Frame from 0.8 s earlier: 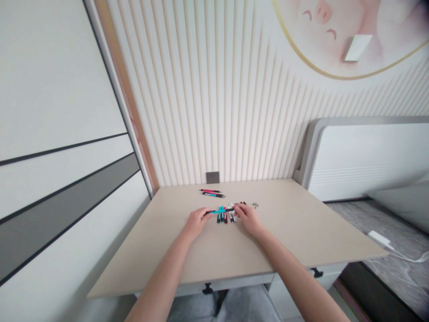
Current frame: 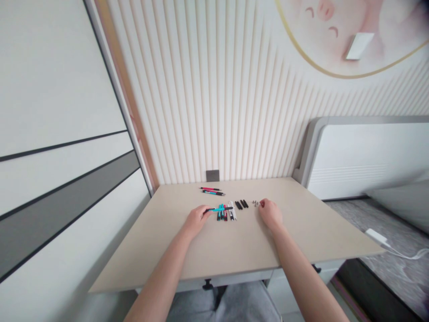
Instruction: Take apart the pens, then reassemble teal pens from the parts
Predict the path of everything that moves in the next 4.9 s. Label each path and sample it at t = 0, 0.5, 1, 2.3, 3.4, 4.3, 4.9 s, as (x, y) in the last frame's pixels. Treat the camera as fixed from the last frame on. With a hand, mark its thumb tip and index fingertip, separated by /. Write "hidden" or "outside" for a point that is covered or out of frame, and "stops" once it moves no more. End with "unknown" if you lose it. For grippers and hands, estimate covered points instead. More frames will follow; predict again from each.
teal pen barrel: (219, 209) (219, 211) (220, 211) (222, 215) (221, 214) (222, 220) (225, 224)
black pen grip section: (229, 208) (229, 209) (230, 210) (232, 216) (233, 214) (235, 224) (236, 225)
black pen clicker top: (209, 210) (209, 211) (210, 212) (212, 214) (211, 212) (210, 218) (210, 221)
left hand: (212, 212)/(213, 212) (212, 212)/(214, 211) (213, 213)/(215, 212) (215, 217)/(217, 216) (215, 214)/(216, 213) (215, 220)/(216, 220) (218, 224)/(218, 223)
right hand: (263, 207)/(260, 205) (259, 207)/(258, 205) (240, 206)/(236, 208) (230, 219)/(227, 216) (232, 216)/(229, 219) (230, 228)/(227, 227) (229, 227)/(229, 228)

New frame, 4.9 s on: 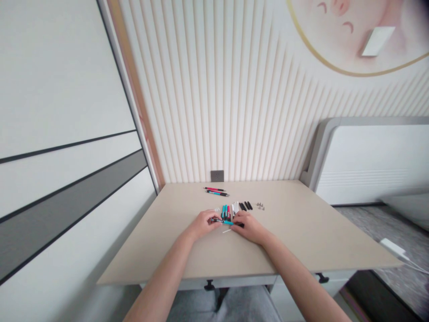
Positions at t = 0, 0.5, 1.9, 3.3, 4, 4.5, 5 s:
teal pen barrel: (228, 224) (228, 225) hidden (235, 204) (231, 207) (230, 208) (226, 209)
black pen clicker top: (214, 220) (215, 219) (198, 203) hidden hidden hidden hidden
left hand: (221, 224)/(221, 222) (223, 222)/(217, 223) (199, 204)/(200, 201) (221, 213)/(226, 206) (222, 216)/(229, 209) (226, 221)/(233, 219) (227, 221)/(231, 218)
right hand: (232, 227)/(232, 229) (230, 229)/(229, 228) (223, 208)/(222, 209) (239, 209)/(233, 210) (231, 214)/(228, 214) (232, 213)/(229, 213) (230, 215)/(226, 217)

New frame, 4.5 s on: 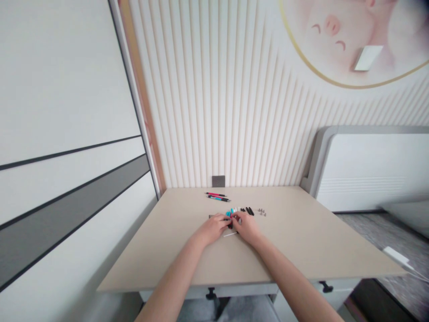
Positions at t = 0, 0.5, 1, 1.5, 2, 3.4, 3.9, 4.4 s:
black pen grip section: hidden hidden hidden (240, 230) hidden (240, 219) (246, 217) (246, 217)
white ink refill: (230, 234) (230, 234) (230, 234) (229, 234) (229, 227) (226, 217) (240, 217) (240, 217)
left hand: (228, 226)/(235, 225) (229, 227)/(233, 223) (230, 229)/(232, 222) (218, 217)/(221, 214) (228, 230)/(229, 230) (217, 215)/(219, 216) stops
right hand: (234, 219)/(231, 218) (232, 220)/(228, 222) (232, 220)/(230, 220) (233, 234)/(233, 234) (232, 226)/(233, 230) (236, 217)/(236, 221) (246, 216)/(247, 222) (245, 216)/(245, 220)

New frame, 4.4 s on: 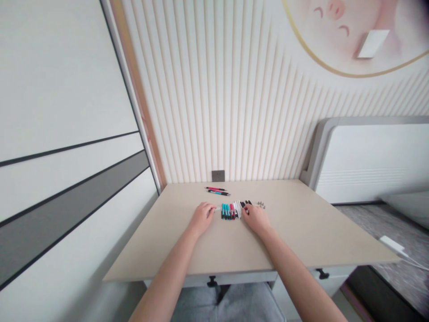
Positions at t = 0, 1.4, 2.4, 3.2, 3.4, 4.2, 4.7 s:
black pen grip section: (245, 210) hidden (233, 219) (235, 215) (237, 211) (232, 220) (232, 219)
left hand: (214, 209)/(217, 211) (216, 211)/(219, 212) (225, 222)/(225, 219) (224, 219)/(225, 220) (223, 218)/(224, 219) (222, 214)/(222, 216) (203, 210)/(203, 212)
right hand: (244, 209)/(245, 214) (241, 212)/(233, 203) (231, 221)/(222, 218) (230, 216)/(225, 213) (234, 212)/(229, 208) (230, 220)/(228, 222) (231, 218)/(228, 219)

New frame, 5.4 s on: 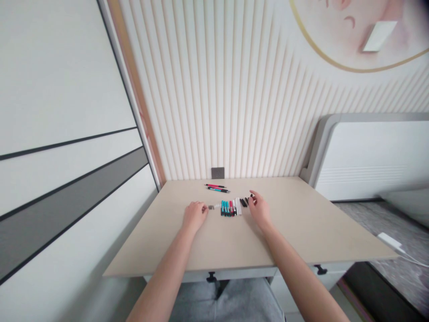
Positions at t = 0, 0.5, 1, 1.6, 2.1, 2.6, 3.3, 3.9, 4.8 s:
teal pen with black grip: (219, 190) (219, 190) (219, 190) (219, 190) (219, 190) (219, 190) (219, 190) (220, 191) (224, 202)
silver pen tip: hidden hidden hidden hidden hidden hidden (229, 191) (232, 194) (237, 201)
left hand: (207, 209)/(207, 211) (207, 211)/(207, 212) (209, 210)/(208, 212) (210, 208)/(207, 212) (208, 210)/(207, 212) (209, 210)/(208, 204) (207, 209)/(209, 210) (209, 207)/(207, 211) (212, 204)/(214, 202)
right hand: (251, 197)/(250, 191) (253, 197)/(251, 194) (253, 195)/(251, 190) (252, 197)/(249, 196) (249, 203)/(247, 202) (249, 202)/(247, 200) (233, 195)/(229, 194) (228, 193)/(227, 193) (239, 201)/(236, 203)

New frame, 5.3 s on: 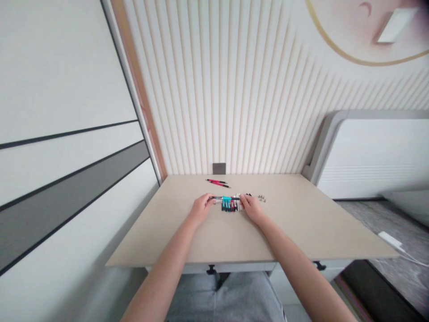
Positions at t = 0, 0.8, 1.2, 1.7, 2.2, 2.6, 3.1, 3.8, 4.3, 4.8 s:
silver pen tip: (240, 199) (239, 198) (239, 196) (238, 195) (248, 189) (268, 200) stops
right hand: (241, 195)/(242, 207) (242, 194)/(238, 202) (239, 197)/(238, 196) (239, 198)/(237, 197) (249, 190)/(247, 190) (270, 203)/(269, 203) (269, 203)/(266, 199) (269, 202)/(266, 199) (254, 198)/(250, 196) (235, 201)/(234, 206)

